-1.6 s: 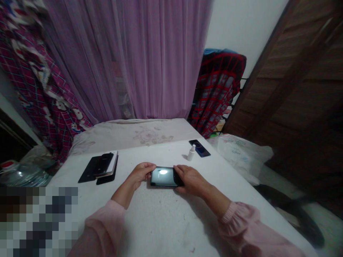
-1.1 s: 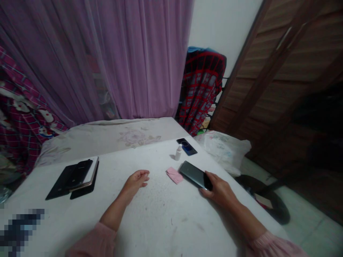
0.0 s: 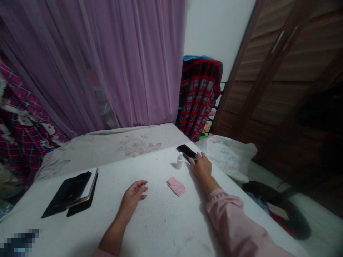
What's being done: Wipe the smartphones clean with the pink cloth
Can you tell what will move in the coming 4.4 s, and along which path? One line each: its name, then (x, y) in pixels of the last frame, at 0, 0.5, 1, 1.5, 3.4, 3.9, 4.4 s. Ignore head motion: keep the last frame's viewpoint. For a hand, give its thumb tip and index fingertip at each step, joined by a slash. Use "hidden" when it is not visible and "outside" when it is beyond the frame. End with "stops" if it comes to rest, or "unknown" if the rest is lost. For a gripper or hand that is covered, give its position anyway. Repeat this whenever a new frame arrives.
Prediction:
pink cloth: (176, 186) (176, 186) (176, 186) (176, 186) (176, 186) (168, 181) (172, 182)
white-backed smartphone with black screen: (88, 186) (88, 186) (88, 186) (86, 187) (142, 183) (143, 183) (157, 188)
black smartphone with rounded back: (77, 188) (77, 188) (76, 189) (67, 194) (61, 196) stops
left hand: (146, 185)/(145, 183) (140, 185)/(141, 189) (84, 197)/(77, 190) (70, 199)/(53, 201) (135, 179)/(135, 183) (142, 194)/(137, 183) (155, 202)/(156, 188)
right hand: (191, 159)/(196, 155) (169, 188)/(168, 180) (165, 184)/(165, 184) (165, 184)/(165, 185) (167, 182)/(165, 184) (168, 183)/(168, 178) (174, 182)/(171, 180)

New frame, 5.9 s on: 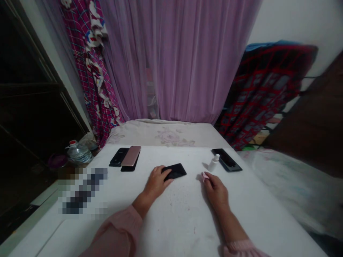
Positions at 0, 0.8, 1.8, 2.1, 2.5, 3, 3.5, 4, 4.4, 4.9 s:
pink cloth: (205, 176) (198, 182) (194, 178) (192, 178) (192, 178) (192, 178) (187, 176) stops
white-backed smartphone with black screen: (174, 171) (185, 177) (182, 178) (182, 178) (182, 178) (186, 179) (185, 182) (180, 181) stops
small white spray bottle: (214, 163) (214, 163) (214, 163) (214, 163) (216, 160) (214, 164) (210, 166) (202, 171) (199, 174) (199, 173)
left hand: (170, 179)/(170, 170) (182, 186)/(185, 177) (181, 184)/(183, 173) (180, 181)/(182, 173) (180, 184)/(183, 175) (187, 181)/(192, 180) (172, 177)/(182, 173) (171, 178)/(181, 174) (158, 170)/(165, 165) (157, 168)/(160, 164)
right hand: (206, 179)/(203, 173) (201, 183)/(195, 178) (200, 168)/(196, 170) (217, 170)/(220, 168) (211, 162)/(219, 155) (212, 170)/(217, 157) (206, 170)/(209, 158) (200, 175)/(198, 165) (199, 180)/(193, 167) (199, 179)/(193, 167)

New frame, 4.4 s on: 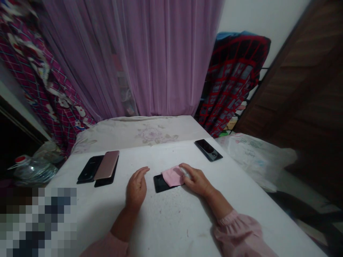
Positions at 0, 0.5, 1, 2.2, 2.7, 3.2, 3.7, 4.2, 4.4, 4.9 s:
pink cloth: (173, 176) (173, 176) (173, 176) (173, 176) (173, 176) (174, 171) (173, 179) (165, 174) (169, 176) (172, 175)
small white spray bottle: (185, 172) (185, 171) (186, 169) (189, 149) stops
left hand: (141, 176)/(149, 169) (140, 174)/(143, 168) (137, 172)/(139, 167) (142, 173)/(143, 168) (162, 175)/(161, 174) (165, 167)/(165, 166) (171, 175)/(166, 177) (163, 168)/(161, 172) (163, 169)/(164, 172) (164, 191)/(160, 176)
right hand: (186, 177)/(178, 165) (186, 176)/(179, 165) (186, 172)/(180, 160) (185, 154)/(190, 146) (179, 169)/(178, 166) (181, 165)/(180, 169) (176, 166)/(175, 169) (170, 176)/(166, 175) (173, 174)/(168, 170) (174, 177)/(171, 174)

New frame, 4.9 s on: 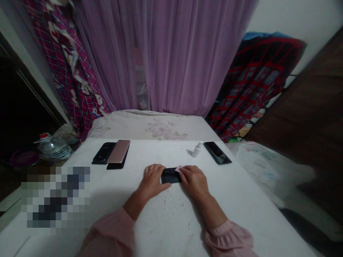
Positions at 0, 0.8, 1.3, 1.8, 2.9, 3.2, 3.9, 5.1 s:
pink cloth: (180, 170) (180, 165) (181, 165) (178, 165) (185, 169) (186, 170) (187, 173) (183, 163)
right hand: (181, 172)/(178, 169) (179, 173)/(179, 164) (175, 174)/(176, 163) (174, 173)/(174, 163) (180, 180)/(180, 168) (182, 182)/(182, 172) (183, 185)/(185, 174) (180, 171)/(180, 164)

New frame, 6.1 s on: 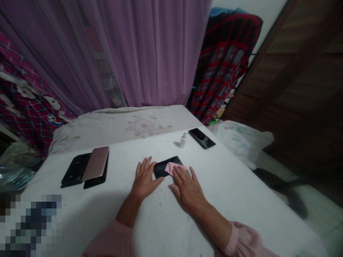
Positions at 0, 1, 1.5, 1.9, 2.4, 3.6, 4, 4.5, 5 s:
pink cloth: (173, 168) (167, 164) (169, 164) (173, 161) (176, 167) (176, 164) (172, 158) (172, 158) (174, 161)
right hand: (169, 184)/(169, 170) (166, 180)/(165, 167) (166, 178)/(166, 165) (173, 173)/(171, 164) (179, 176)/(177, 166) (177, 173)/(178, 163) (173, 164)/(173, 155) (173, 166)/(174, 157) (175, 170)/(176, 160)

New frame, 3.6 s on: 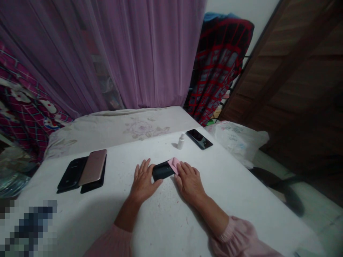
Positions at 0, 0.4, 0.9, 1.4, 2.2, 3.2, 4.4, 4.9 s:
pink cloth: (174, 165) (170, 159) (170, 159) (173, 162) (170, 174) (160, 160) (162, 159) (172, 171)
white-backed smartphone with black screen: (165, 170) (164, 170) (163, 170) (164, 170) (163, 174) (163, 177) (162, 173) (160, 176)
left hand: (158, 179)/(155, 167) (158, 179)/(155, 167) (158, 179)/(155, 167) (158, 179)/(156, 166) (156, 172)/(153, 163) (156, 173)/(155, 163) (162, 184)/(156, 163) (161, 183)/(154, 170)
right hand: (176, 174)/(176, 164) (171, 165)/(171, 157) (171, 167)/(172, 158) (174, 171)/(174, 161) (174, 186)/(171, 174) (162, 164)/(160, 162) (163, 164)/(160, 159) (171, 177)/(169, 170)

